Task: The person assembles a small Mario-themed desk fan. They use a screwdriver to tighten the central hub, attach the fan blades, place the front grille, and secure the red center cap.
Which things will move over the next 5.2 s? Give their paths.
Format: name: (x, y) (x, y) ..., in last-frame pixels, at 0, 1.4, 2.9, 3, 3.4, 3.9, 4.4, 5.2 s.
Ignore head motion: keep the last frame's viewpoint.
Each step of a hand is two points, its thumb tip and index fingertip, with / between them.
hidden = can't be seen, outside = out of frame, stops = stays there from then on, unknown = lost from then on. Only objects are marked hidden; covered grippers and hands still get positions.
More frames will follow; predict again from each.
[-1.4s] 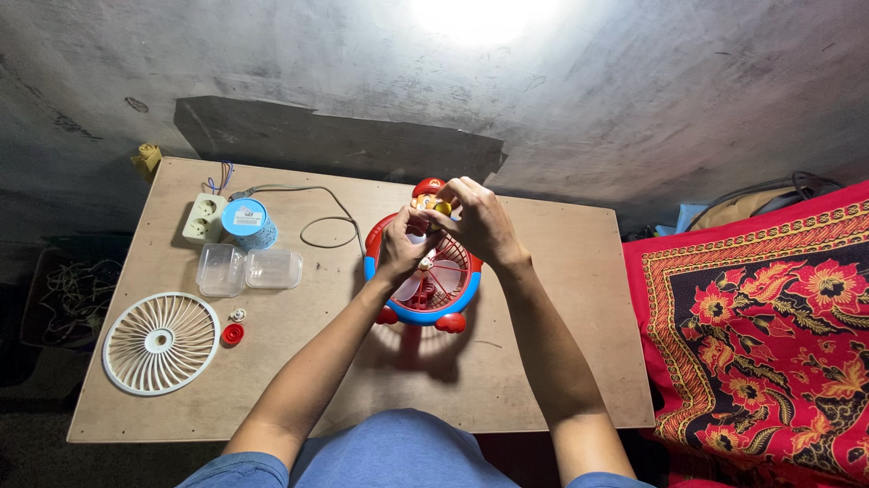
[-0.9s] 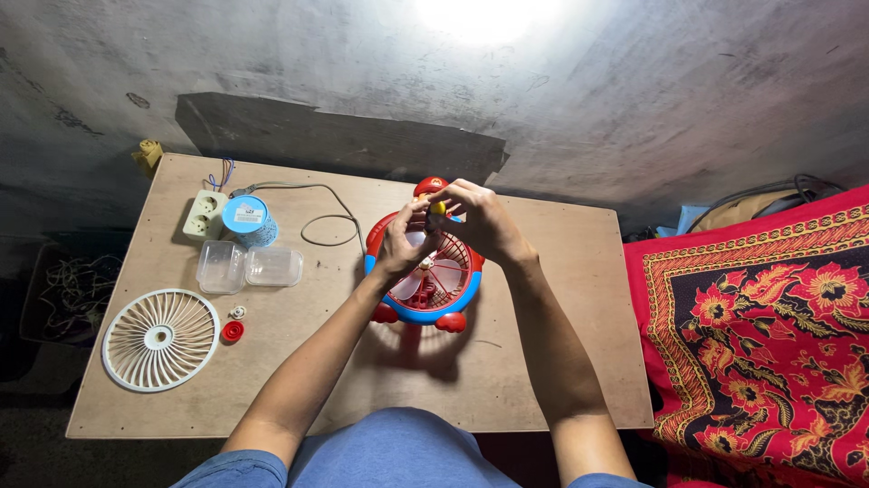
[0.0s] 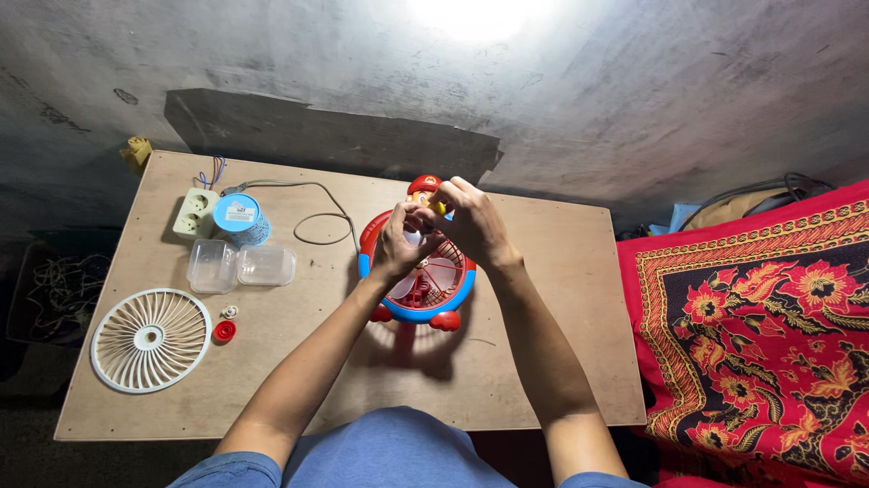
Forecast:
right hand: (420, 214)/(436, 203) (429, 222)/(423, 202) (429, 220)/(423, 201) (428, 218)/(435, 203) (426, 221)/(425, 191) (423, 216)/(444, 206) (428, 220)/(418, 203) (426, 218)/(419, 200)

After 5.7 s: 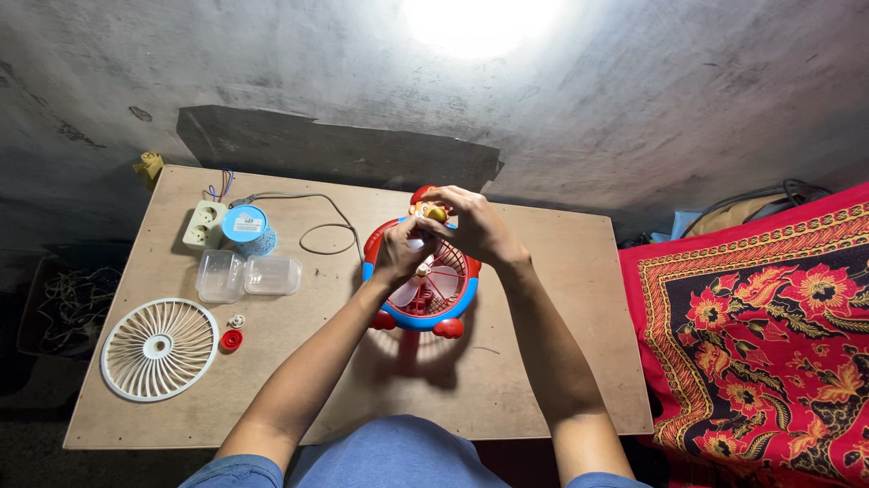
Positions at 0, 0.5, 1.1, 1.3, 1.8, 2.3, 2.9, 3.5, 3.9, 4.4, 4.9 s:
yellow and black screwdriver: (433, 220) (434, 222) (429, 225) (432, 222) (430, 229) (438, 219) (437, 221) (431, 218) (434, 220) (349, 268) (334, 278)
left hand: (439, 239)/(429, 231) (448, 245)/(427, 211) (441, 238)/(433, 230) (444, 244)/(426, 213) (437, 239)/(434, 236) (443, 235)/(431, 232) (448, 240)/(425, 229) (439, 242)/(431, 220) (418, 232)/(423, 213) (353, 277)/(360, 272) (313, 302)/(301, 273)
right hand: (423, 225)/(426, 198) (424, 220)/(445, 208) (427, 230)/(417, 206) (419, 226)/(443, 211) (426, 230)/(417, 210) (422, 215)/(430, 197) (420, 214)/(437, 208) (427, 218)/(433, 202) (447, 211)/(450, 194) (368, 309)/(374, 293) (341, 308)/(353, 299)

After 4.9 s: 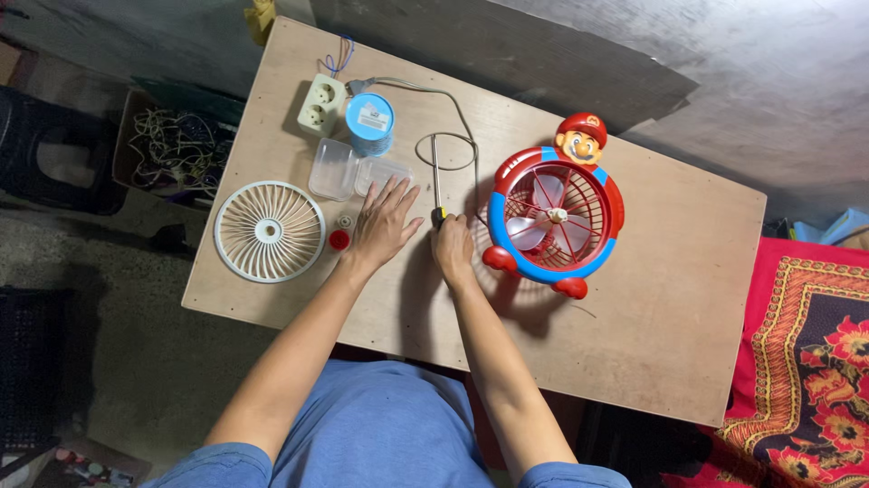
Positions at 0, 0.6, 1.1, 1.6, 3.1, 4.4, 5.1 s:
round white fan grille: (269, 232) (269, 232) (269, 232) (269, 232) (269, 232) (273, 223) (276, 201)
small white plastic nut: (345, 221) hidden hidden (351, 202) (539, 206) (385, 228) (385, 228)
left hand: (421, 223)/(416, 187) (353, 212)/(340, 184) (340, 214)/(327, 189) (354, 204)/(348, 195) (525, 216)/(527, 192) (289, 212)/(244, 198) (254, 187)/(212, 179)
right hand: (434, 229)/(447, 224) (374, 220)/(368, 201) (350, 222)/(348, 211) (362, 212)/(361, 202) (539, 216)/(543, 203) (331, 221)/(335, 195) (322, 193)/(342, 181)

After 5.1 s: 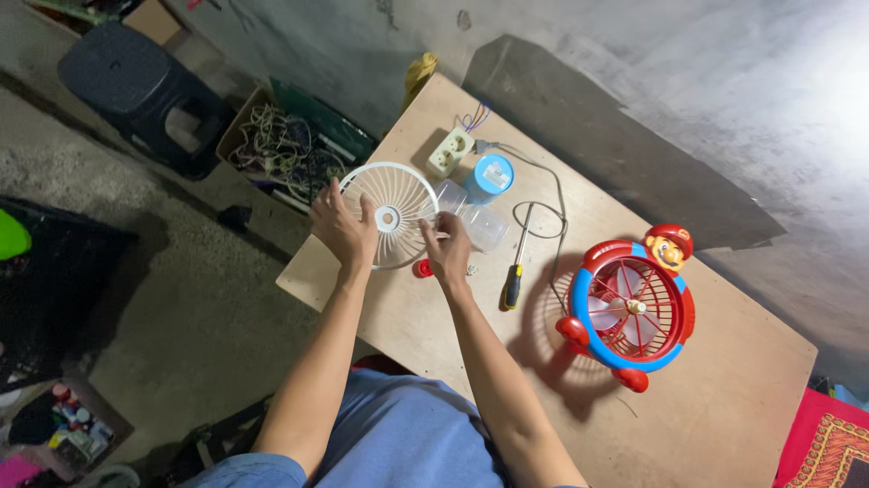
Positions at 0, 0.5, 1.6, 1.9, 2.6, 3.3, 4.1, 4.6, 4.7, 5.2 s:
round white fan grille: (387, 217) (586, 264) (621, 302) (630, 311) (642, 316) stops
small white plastic nut: (471, 270) (471, 270) (471, 270) (471, 270) (474, 263) (519, 264) (636, 305) (631, 309) stops
left hand: (365, 197)/(333, 180) (542, 243)/(528, 213) (592, 296)/(588, 259) (584, 292)/(584, 256) (464, 266)/(460, 235) (510, 258)/(510, 253) (619, 303)/(625, 283) (611, 323)/(625, 297) stops
right hand: (420, 221)/(438, 215) (591, 270)/(651, 265) (619, 307)/(657, 308) (616, 301)/(646, 290) (477, 271)/(473, 256) (518, 270)/(525, 260) (636, 310)/(644, 301) (627, 313)/(633, 305) stops

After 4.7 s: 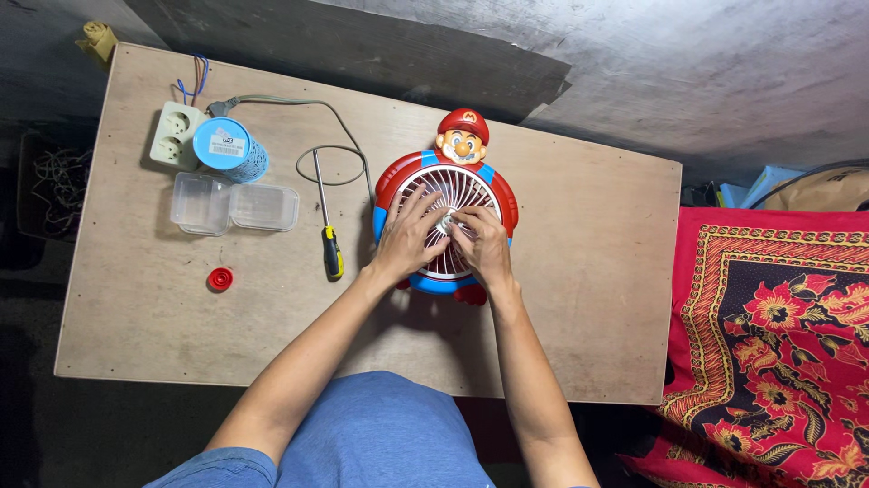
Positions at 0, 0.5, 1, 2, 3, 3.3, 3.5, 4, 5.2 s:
yellow and black screwdriver: (326, 218) (326, 218) (326, 218) (347, 217) (412, 212) (479, 187) (531, 185) (528, 185) (507, 201)
left hand: (445, 242)/(445, 209) (447, 243)/(444, 210) (446, 235)/(447, 211) (315, 239)/(303, 210) (365, 190)/(375, 178) (429, 202)/(433, 185) (467, 208)/(471, 189) (458, 231)/(456, 205) (455, 226)/(458, 213)
right hand: (451, 225)/(455, 214) (453, 228)/(456, 214) (454, 228)/(460, 208) (342, 239)/(352, 228) (446, 220)/(440, 208) (509, 211)/(527, 170) (521, 186)/(545, 152) (515, 183)/(524, 166) (495, 200)/(502, 180)

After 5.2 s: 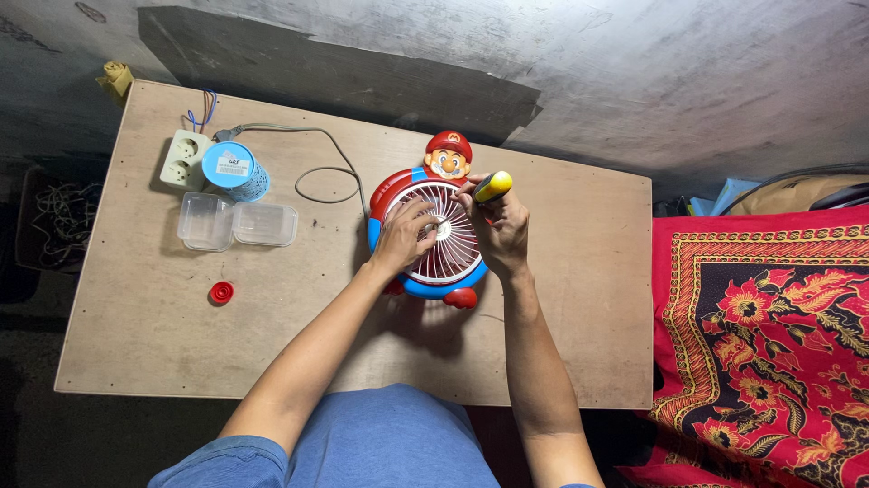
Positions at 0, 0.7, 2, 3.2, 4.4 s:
left hand: (435, 235)/(437, 222) (436, 234)/(439, 221) (455, 234)/(456, 224) (448, 235)/(446, 214) (447, 244)/(444, 226)
right hand: (464, 199)/(469, 182) (462, 201)/(467, 183) (442, 188)/(485, 181) (462, 204)/(471, 181) (483, 205)/(484, 195)

